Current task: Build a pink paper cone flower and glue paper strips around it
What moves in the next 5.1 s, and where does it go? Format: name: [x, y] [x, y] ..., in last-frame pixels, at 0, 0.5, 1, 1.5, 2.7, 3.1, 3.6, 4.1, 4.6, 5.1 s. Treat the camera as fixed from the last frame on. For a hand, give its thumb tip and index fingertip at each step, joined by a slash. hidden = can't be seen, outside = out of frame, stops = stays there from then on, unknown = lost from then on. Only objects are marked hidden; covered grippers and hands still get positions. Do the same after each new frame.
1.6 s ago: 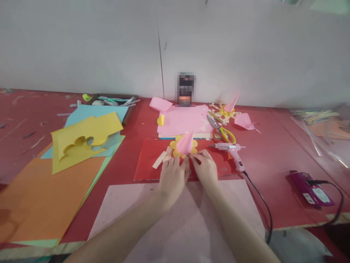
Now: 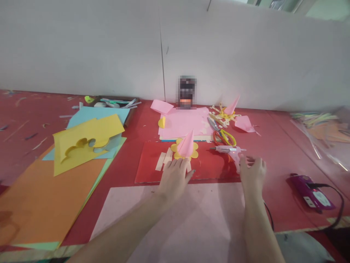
pink hot glue gun: [233, 153] [234, 152] [230, 149] [228, 149] [225, 151] stops
cream paper strip: hidden hidden hidden hidden [168, 151] [170, 147] [185, 168] [182, 164] [188, 167] [188, 167]
left hand: [191, 170]/[188, 162] [174, 152]/[171, 149] [194, 135]/[190, 130] [193, 133]/[195, 129] [166, 149]/[166, 152] [168, 143]/[168, 143] [186, 161]/[185, 164] [182, 157]/[180, 161] [180, 156]/[179, 156] [175, 157]/[176, 155]
right hand: [242, 155]/[245, 157] [235, 156]/[238, 159] [231, 154]/[232, 155] [229, 154]/[230, 155] [226, 154]/[227, 156] [226, 154]/[227, 158] [226, 154]/[226, 158] [226, 154]/[227, 156] [227, 154]/[229, 152] [227, 155]/[228, 153]

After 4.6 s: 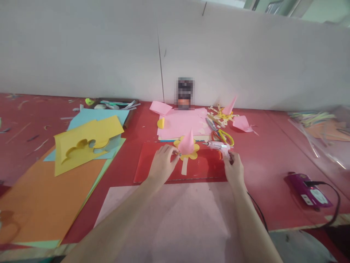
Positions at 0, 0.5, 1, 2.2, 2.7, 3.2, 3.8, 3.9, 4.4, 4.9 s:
pink hot glue gun: [223, 150] [222, 150] [225, 149] [209, 152] [210, 152] [210, 152] [233, 150] [233, 151] stops
left hand: [178, 156]/[178, 156] [173, 157]/[174, 156] [176, 157]/[176, 158] [177, 158]/[180, 156] [177, 158]/[180, 156] [176, 158]/[180, 157] [174, 157]/[178, 155] [173, 157]/[177, 155] [188, 167]/[181, 169] [186, 171]/[183, 168]
right hand: [224, 154]/[227, 152] [224, 154]/[226, 152] [220, 154]/[229, 152] [210, 161]/[215, 154] [212, 161]/[215, 154] [213, 159]/[216, 153] [228, 156]/[236, 155] [228, 156]/[237, 155] [215, 152]/[214, 152] [209, 148]/[207, 150]

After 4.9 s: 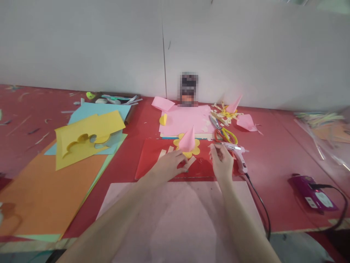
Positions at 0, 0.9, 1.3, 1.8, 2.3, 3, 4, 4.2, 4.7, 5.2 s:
cream paper strip: [190, 163] [190, 166] [188, 164] [181, 149] [176, 152] [174, 149] [162, 149] [173, 150] [188, 167] [194, 157]
left hand: [187, 169]/[185, 166] [188, 175]/[192, 177] [188, 161]/[189, 162] [170, 143]/[171, 140] [173, 149]/[170, 149] [174, 149]/[172, 152] [162, 145]/[159, 145] [171, 144]/[166, 143] [187, 156]/[182, 157] [186, 156]/[186, 154]
right hand: [212, 147]/[210, 149] [210, 147]/[207, 150] [209, 148]/[206, 150] [189, 162]/[188, 167] [196, 156]/[193, 161] [194, 156]/[192, 158] [203, 151]/[200, 150] [199, 152]/[197, 152] [190, 163]/[187, 166] [195, 160]/[196, 166]

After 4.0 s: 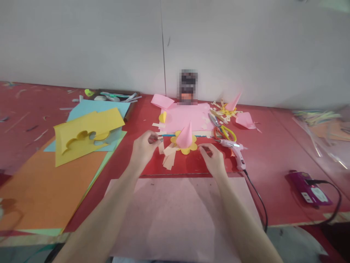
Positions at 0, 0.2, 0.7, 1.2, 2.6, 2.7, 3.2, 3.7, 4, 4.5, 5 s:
cream paper strip: [161, 145] [172, 147] [187, 163] [194, 153] [191, 157] stops
left hand: [162, 142]/[159, 142] [170, 141]/[166, 139] [186, 153]/[182, 154] [185, 153]/[185, 150] [175, 159]/[189, 152] [176, 158]/[190, 152] [182, 156]/[190, 153] [185, 158]/[191, 154] stops
right hand: [202, 148]/[199, 147] [199, 149]/[196, 149] [190, 160]/[186, 163] [194, 156]/[195, 162] [194, 158]/[197, 165] [194, 158]/[198, 165] [194, 159]/[197, 166] [195, 160]/[196, 165] [195, 159]/[196, 165] [193, 157]/[197, 167] [190, 158]/[196, 172]

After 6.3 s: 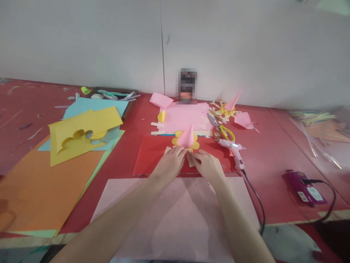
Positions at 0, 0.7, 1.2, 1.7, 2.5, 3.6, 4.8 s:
cream paper strip: [190, 159] [191, 160] [190, 159] [190, 158] [177, 151] [176, 153] hidden
cream paper strip: hidden hidden hidden hidden hidden [167, 153] [183, 152]
left hand: [183, 157]/[189, 153] [182, 159]/[188, 155] [183, 160]/[188, 157] [184, 128]/[185, 125] [193, 117]/[195, 116] [168, 150]/[166, 149] [180, 151]/[180, 151]
right hand: [192, 156]/[189, 155] [193, 158]/[190, 156] [194, 157]/[189, 155] [213, 144]/[207, 142] [213, 142]/[208, 141] [209, 144]/[203, 143] [210, 145]/[207, 148]

